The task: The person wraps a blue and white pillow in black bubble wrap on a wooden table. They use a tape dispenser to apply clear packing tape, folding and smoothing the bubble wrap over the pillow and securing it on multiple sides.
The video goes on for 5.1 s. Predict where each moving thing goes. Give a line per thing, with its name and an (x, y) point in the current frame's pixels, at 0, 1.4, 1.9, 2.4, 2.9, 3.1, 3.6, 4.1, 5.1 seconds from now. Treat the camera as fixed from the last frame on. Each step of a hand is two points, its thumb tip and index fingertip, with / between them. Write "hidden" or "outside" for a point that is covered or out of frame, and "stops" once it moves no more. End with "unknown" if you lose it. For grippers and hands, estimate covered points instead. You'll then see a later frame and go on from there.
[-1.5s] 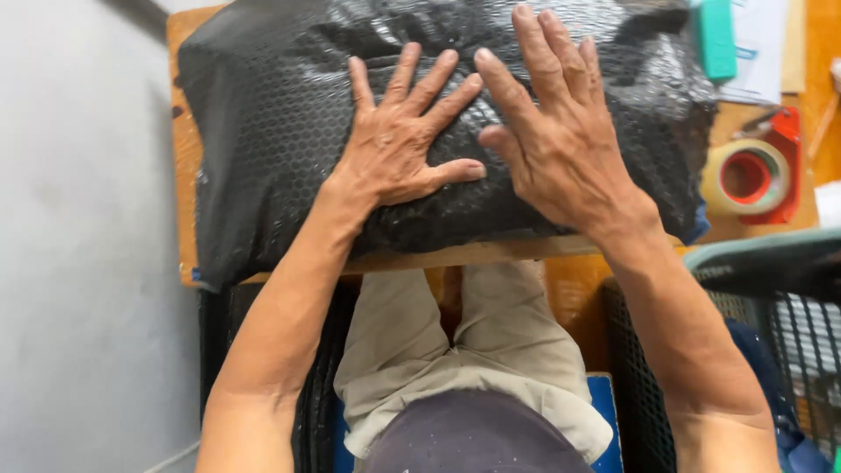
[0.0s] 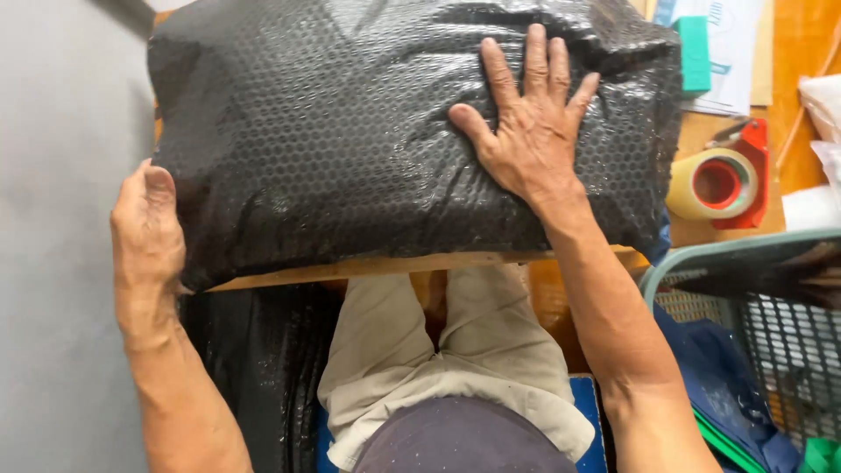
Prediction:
pillow wrapped in black bubble wrap: (414, 131) (433, 134) (429, 129) (436, 130) (426, 119) (424, 115) (426, 111) (427, 116) (425, 117)
left hand: (167, 171)/(148, 182) (429, 127)/(419, 57) (453, 120)/(427, 39) (452, 92)/(426, 14) (227, 31)/(194, 45) (205, 34)/(207, 44) (213, 8)/(203, 16) (229, 37)/(192, 41) (215, 29)/(191, 45)
right hand: (455, 112)/(487, 43) (646, 250)/(678, 251) (647, 231)/(666, 239) (649, 46)/(647, 79) (602, 2)/outside outside outside outside outside

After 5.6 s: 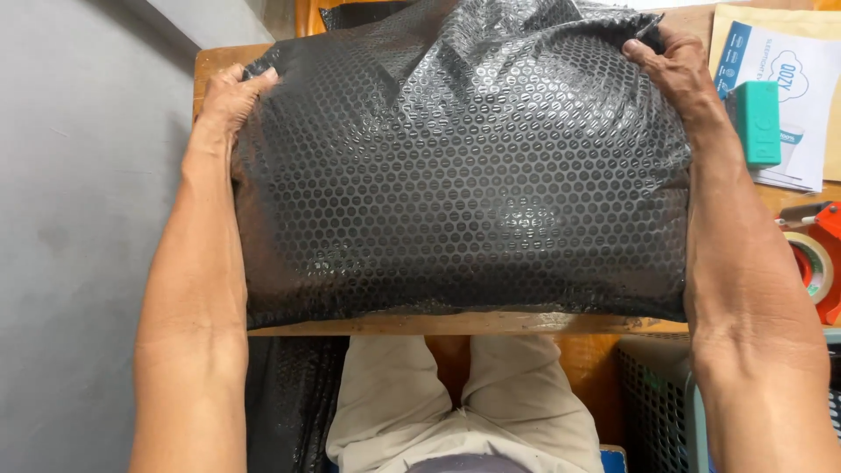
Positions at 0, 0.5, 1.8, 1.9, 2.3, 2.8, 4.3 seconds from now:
pillow wrapped in black bubble wrap: (463, 171) (428, 110) (426, 318) (422, 304) (437, 282) (429, 271) (432, 259)
left hand: (278, 75)/(270, 77) outside (186, 458)/(181, 440) (199, 437)/(192, 414) (217, 402)/(203, 379) (215, 424)/(212, 389) (191, 207)/(181, 220)
right hand: (626, 45)/(624, 40) outside (706, 418)/(711, 426) (696, 395)/(698, 407) (668, 344)/(701, 340) (692, 267)/(710, 280) (681, 149)/(683, 183)

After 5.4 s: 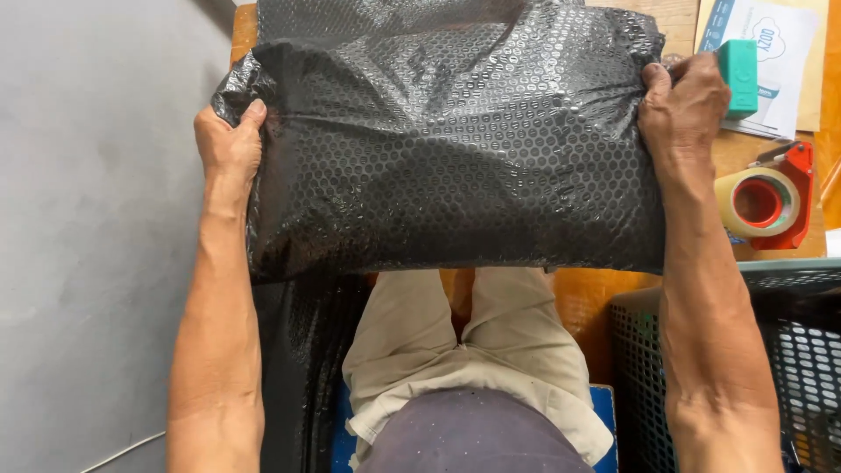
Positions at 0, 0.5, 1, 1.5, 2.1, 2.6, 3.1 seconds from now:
pillow wrapped in black bubble wrap: (449, 151) (472, 157) (459, 155) (453, 161) (447, 156) (437, 154) (432, 153)
left hand: (263, 106)/(257, 114) (259, 115)/(255, 119) (305, 102)/(189, 51) (478, 179)/(466, 112) (478, 141)/(467, 82) (487, 130)/(483, 67) (494, 133)/(487, 68)
right hand: (653, 68)/(679, 73) (391, 184)/(389, 115) (527, 125)/(566, 64) (542, 137)/(602, 66) (628, 45)/(652, 71) (648, 40)/(662, 45) (655, 51)/(669, 51)

